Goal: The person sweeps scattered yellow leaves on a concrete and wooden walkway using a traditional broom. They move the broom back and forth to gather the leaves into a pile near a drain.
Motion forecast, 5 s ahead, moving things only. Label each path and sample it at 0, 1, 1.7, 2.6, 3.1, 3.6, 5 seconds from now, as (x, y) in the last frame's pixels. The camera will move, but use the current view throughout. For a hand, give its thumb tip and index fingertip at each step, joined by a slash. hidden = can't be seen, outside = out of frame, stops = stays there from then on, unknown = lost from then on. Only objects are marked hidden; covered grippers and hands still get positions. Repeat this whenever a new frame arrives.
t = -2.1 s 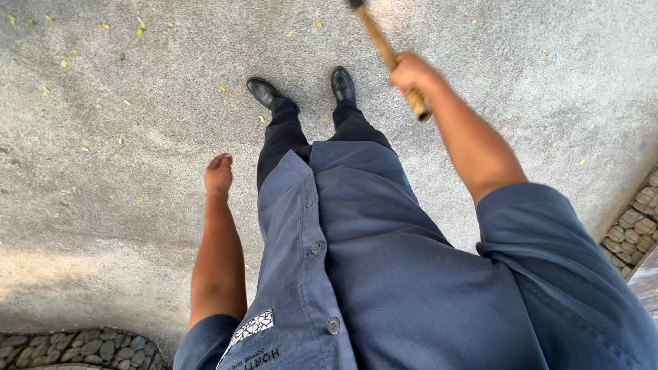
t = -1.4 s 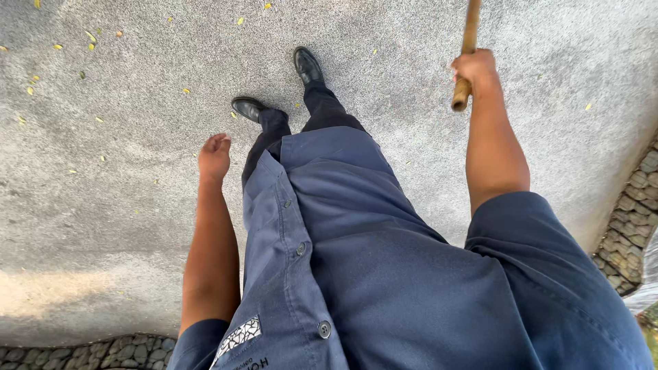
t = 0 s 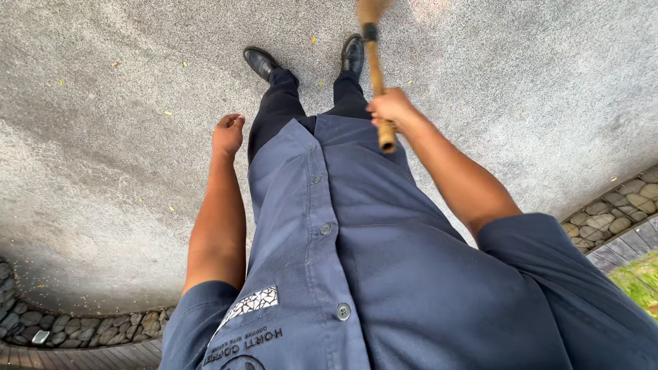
bamboo-handled stick broom: (373, 60) outside outside outside outside outside (268, 28)
left hand: (242, 117)/(238, 117) (280, 97)/(273, 96) (296, 109)/(298, 113) (327, 37)/(334, 41) outside outside outside
right hand: (368, 107)/(372, 102) outside outside outside outside outside outside

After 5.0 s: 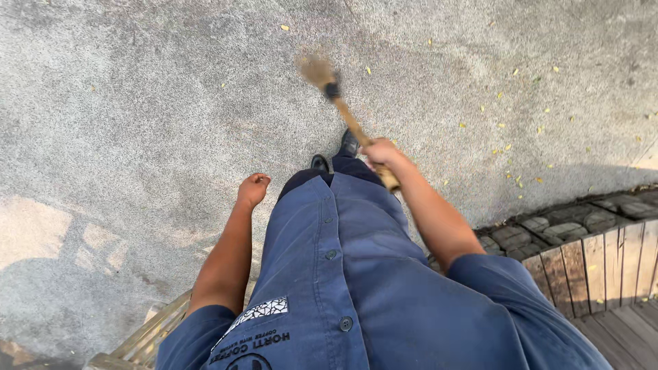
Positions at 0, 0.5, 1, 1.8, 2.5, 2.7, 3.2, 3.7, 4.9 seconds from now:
bamboo-handled stick broom: (347, 115) (439, 121) (364, 67) (442, 67) (388, 57) (495, 71) outside outside outside
left hand: (270, 178)/(267, 178) (276, 167)/(275, 167) (253, 140)/(253, 141) (203, 56)/(204, 58) (244, 53)/(245, 56) (291, 50)/(289, 52) (321, 9)/(315, 13) outside outside
right hand: (359, 151)/(363, 152) (443, 149)/(446, 155) (376, 114)/(380, 111) (415, 91)/(426, 100) (396, 90)/(404, 103) (486, 102)/(489, 116) (453, 32)/(454, 39) (560, 15)/(558, 29) outside

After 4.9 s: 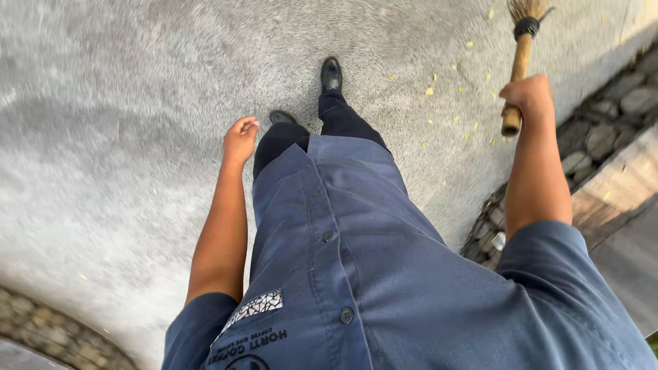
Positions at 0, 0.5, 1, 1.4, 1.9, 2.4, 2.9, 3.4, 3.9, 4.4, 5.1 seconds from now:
bamboo-handled stick broom: (521, 59) (244, 8) outside outside outside outside outside outside outside hidden hidden
left hand: (256, 124)/(254, 121) (234, 161)/(235, 162) (136, 134)/(142, 135) (102, 65)/(106, 65) (87, 29)/(93, 33) (91, 3)/(99, 11) outside outside outside outside unknown
right hand: (501, 91)/(513, 97) (276, 49)/(279, 47) (166, 31)/(174, 33) outside outside outside outside outside outside unknown

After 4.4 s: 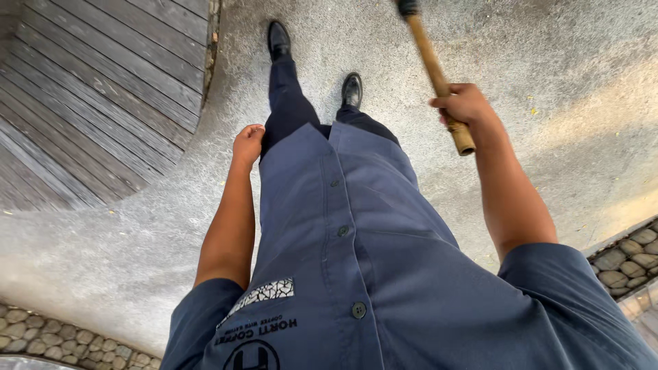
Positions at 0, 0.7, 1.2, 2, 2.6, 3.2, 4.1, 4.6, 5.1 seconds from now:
bamboo-handled stick broom: (425, 49) (385, 19) (441, 5) outside outside outside outside (488, 58) outside
left hand: (263, 129)/(263, 129) (204, 52)/(207, 54) (192, 18)/(194, 23) outside outside outside outside outside outside
right hand: (433, 105)/(439, 101) (397, 82)/(400, 74) (436, 57)/(439, 64) (473, 26)/(472, 31) outside outside outside (442, 90)/(442, 95) outside

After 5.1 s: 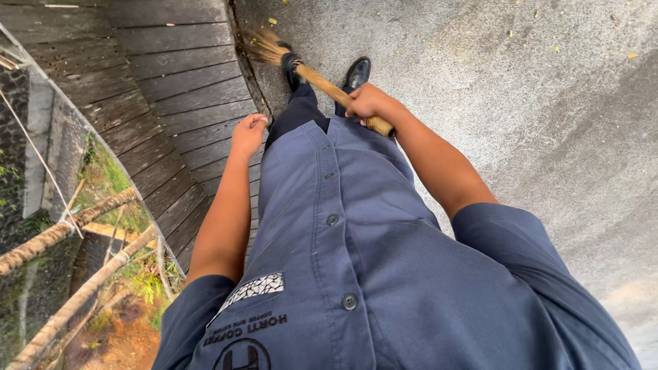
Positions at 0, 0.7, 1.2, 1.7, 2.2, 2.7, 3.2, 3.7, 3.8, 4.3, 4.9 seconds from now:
bamboo-handled stick broom: (319, 81) (299, 50) (358, 35) (393, 29) (324, 49) (524, 66) outside outside outside outside outside
left hand: (264, 120)/(262, 119) (233, 117)/(234, 116) (213, 136)/(214, 139) (204, 101)/(205, 100) (214, 121)/(213, 123) (255, 116)/(256, 118) (396, 105)/(403, 56) (343, 77)/(311, 50) (299, 72)/(260, 35) (299, 20)/outside (344, 66)/outside
right hand: (351, 112)/(352, 105) (320, 94)/(322, 92) (363, 86)/(366, 81) (391, 49)/(393, 54) (345, 113)/(346, 95) (498, 114)/(501, 115) (437, 57)/(437, 45) outside outside outside outside

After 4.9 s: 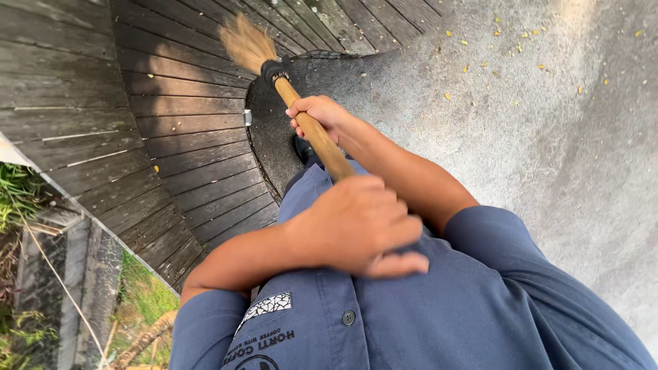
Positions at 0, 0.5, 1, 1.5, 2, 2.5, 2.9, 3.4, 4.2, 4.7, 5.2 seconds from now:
bamboo-handled stick broom: (294, 103) (518, 46) outside (499, 44) (650, 53) (460, 125) (407, 122) (514, 121) (504, 156) (446, 172) (542, 47)
left hand: (421, 264)/(389, 236) (583, 189)/(543, 164) outside/(645, 101) outside (650, 158)/(624, 128) (524, 175)/(557, 160) (452, 113)/(468, 98) (476, 108)/(481, 89) (540, 155)/(561, 138) (470, 161)/(472, 137) (507, 91)/(510, 67)
right hand: (295, 108)/(297, 112) (481, 59)/(481, 60) (516, 21)/(514, 22) (438, 73)/(440, 82) (587, 74)/(581, 82) (452, 127)/(448, 134) (410, 147)/(406, 145) (510, 103)/(510, 105) (501, 156)/(492, 158) (412, 162)/(403, 153) (496, 39)/(488, 46)

